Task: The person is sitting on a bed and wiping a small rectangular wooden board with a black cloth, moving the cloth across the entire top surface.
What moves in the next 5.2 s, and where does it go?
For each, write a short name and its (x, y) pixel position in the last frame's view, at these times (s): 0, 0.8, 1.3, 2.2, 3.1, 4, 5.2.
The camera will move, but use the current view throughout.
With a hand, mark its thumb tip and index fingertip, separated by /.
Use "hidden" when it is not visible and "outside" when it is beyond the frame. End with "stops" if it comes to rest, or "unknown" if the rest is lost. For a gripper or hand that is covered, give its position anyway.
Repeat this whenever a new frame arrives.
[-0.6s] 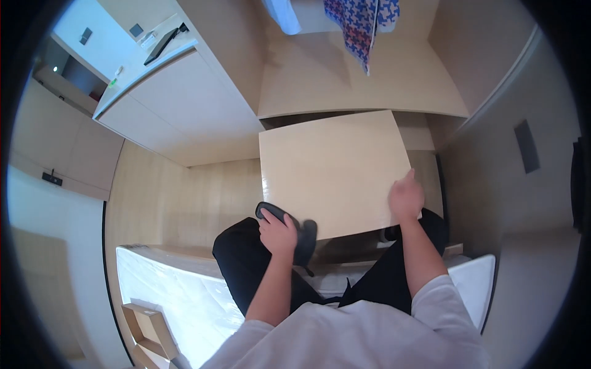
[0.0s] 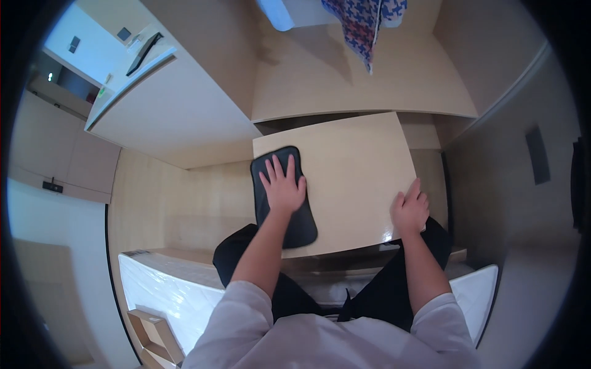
black and green cloth: (284, 196) (326, 212) (338, 232) (371, 157) (382, 180) (398, 196) (286, 172)
left hand: (302, 178)/(289, 155) (357, 210)/(345, 187) (277, 213)/(256, 201) (282, 212)/(259, 203) (278, 213)/(256, 205) (279, 209)/(257, 203) (258, 209)/(274, 202)
right hand: (400, 196)/(420, 180) (398, 191)/(418, 176) (324, 247)/(327, 223) (360, 141)/(370, 122) (374, 160)/(391, 142) (405, 181)/(419, 179) (263, 161)/(263, 136)

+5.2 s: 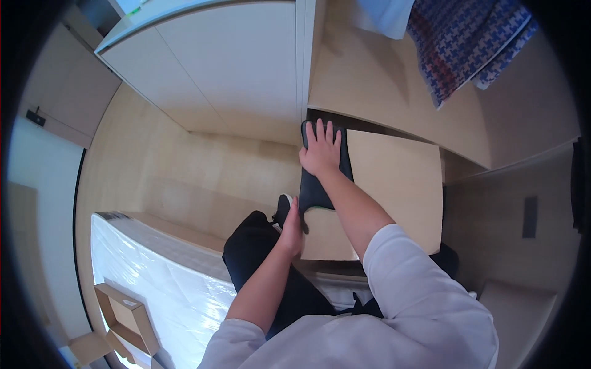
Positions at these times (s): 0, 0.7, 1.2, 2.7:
black and green cloth: (325, 168) (314, 229) (320, 176) (369, 165)
left hand: (293, 200)/(302, 195) (332, 234)/(315, 211) (340, 159)/(329, 134) (388, 159)/(384, 135)
right hand: (304, 149)/(310, 123) (378, 224)/(387, 203) (421, 219)/(438, 212) (415, 219)/(433, 213)

